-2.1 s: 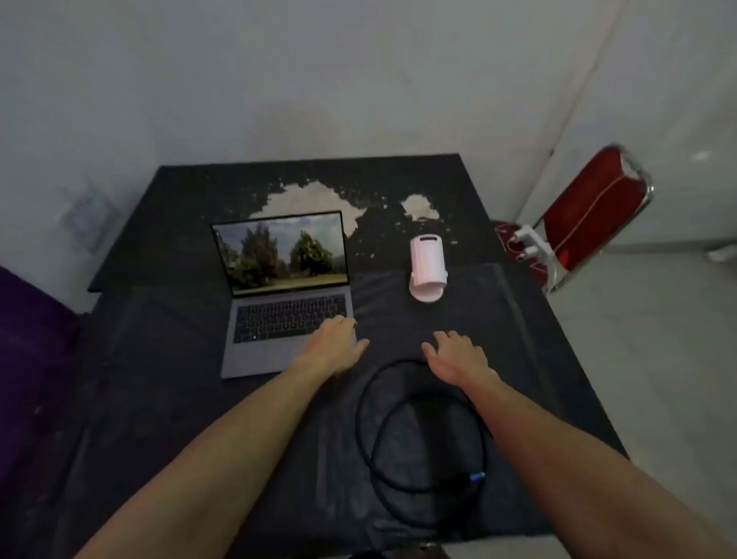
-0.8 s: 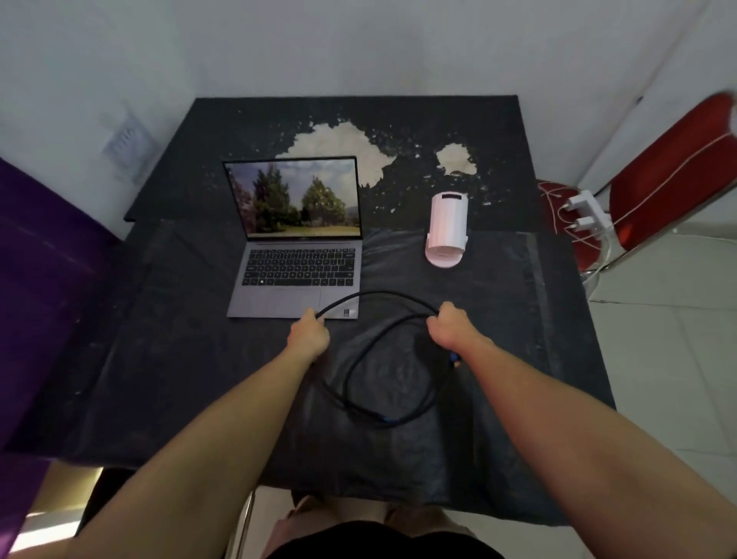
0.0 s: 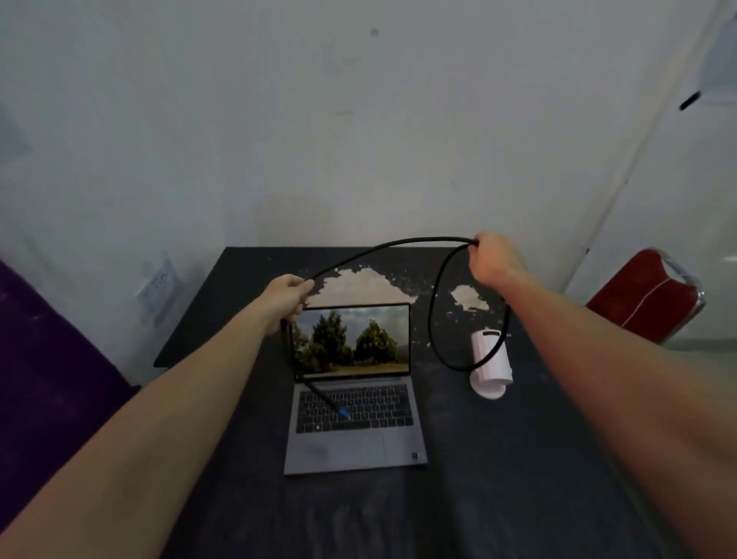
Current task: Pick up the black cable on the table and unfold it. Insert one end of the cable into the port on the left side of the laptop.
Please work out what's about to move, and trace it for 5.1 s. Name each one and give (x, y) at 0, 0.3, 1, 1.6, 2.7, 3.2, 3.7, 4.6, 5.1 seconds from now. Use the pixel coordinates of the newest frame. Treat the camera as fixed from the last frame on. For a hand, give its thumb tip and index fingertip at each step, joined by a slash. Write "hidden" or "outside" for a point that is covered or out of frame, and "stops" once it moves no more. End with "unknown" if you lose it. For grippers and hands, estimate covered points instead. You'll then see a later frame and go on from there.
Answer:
black cable with blue plugs: (420, 240) (395, 204) (349, 219) (324, 239) (317, 285) (326, 293) (272, 335) stops
left hand: (310, 283)/(309, 292) (277, 286)/(273, 301) (274, 254)/(283, 252) (257, 266)/(267, 264) (277, 350)/(279, 346) (292, 402)/(289, 399) (274, 406)/(278, 400) stops
right hand: (472, 248)/(474, 253) (469, 198)/(468, 199) (391, 236)/(393, 242) (343, 265)/(353, 257) (317, 333)/(313, 339) (394, 393)/(398, 387) (407, 393)/(419, 388) stops

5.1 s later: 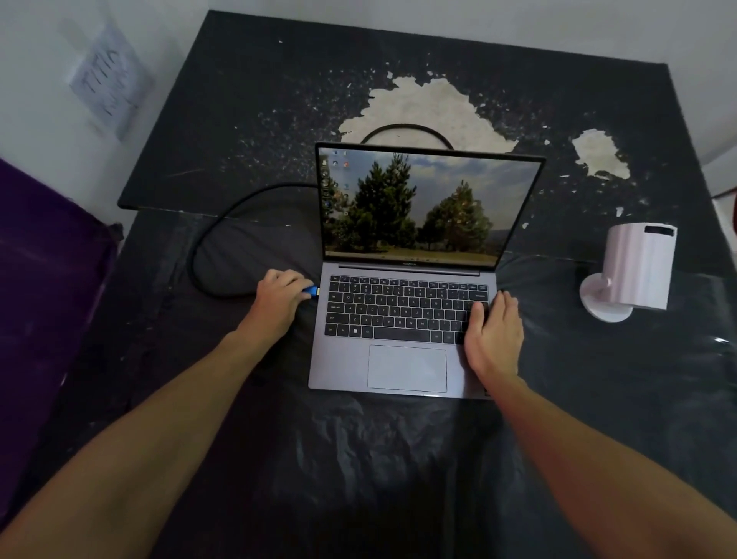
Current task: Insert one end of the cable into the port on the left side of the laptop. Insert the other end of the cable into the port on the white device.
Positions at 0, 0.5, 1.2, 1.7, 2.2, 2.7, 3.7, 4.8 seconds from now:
black cable with blue plugs: (288, 184) (281, 186) (358, 114) (353, 128) (391, 36) outside outside (678, 457)
left hand: (301, 295)/(306, 286) (311, 293)/(311, 281) (316, 159)/(320, 173) (313, 151)/(318, 158) (308, 71)/(305, 72) (502, 91)/(513, 90) (697, 125)/(688, 155) (587, 368)/(597, 344)
right hand: (481, 305)/(503, 295) (489, 297)/(505, 288) (381, 94)/(381, 99) (355, 131)/(366, 121) (430, 58)/(437, 67) outside/(497, 10) (705, 181)/(666, 201) outside

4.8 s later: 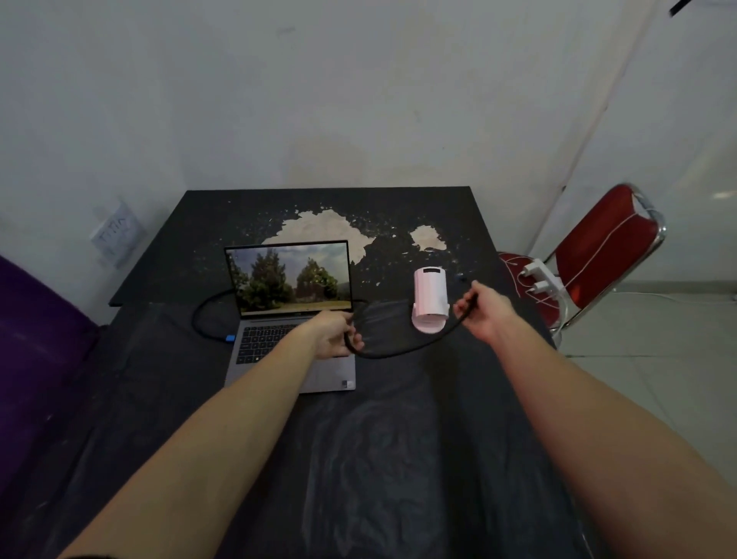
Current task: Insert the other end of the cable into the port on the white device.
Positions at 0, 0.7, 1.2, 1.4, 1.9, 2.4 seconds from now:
black cable with blue plugs: (374, 355) (417, 365) (421, 365) (424, 362) stops
white cylindrical projector: (430, 297) (430, 297) (436, 291) (441, 283) (444, 280) (452, 281)
left hand: (345, 328)/(357, 318) (411, 304)/(406, 309) (449, 280)/(423, 283) (451, 268)/(431, 279) (453, 266)/(433, 276) (465, 271)/(437, 274)
right hand: (469, 287)/(468, 291) (473, 301)/(465, 302) (463, 309)/(454, 312) stops

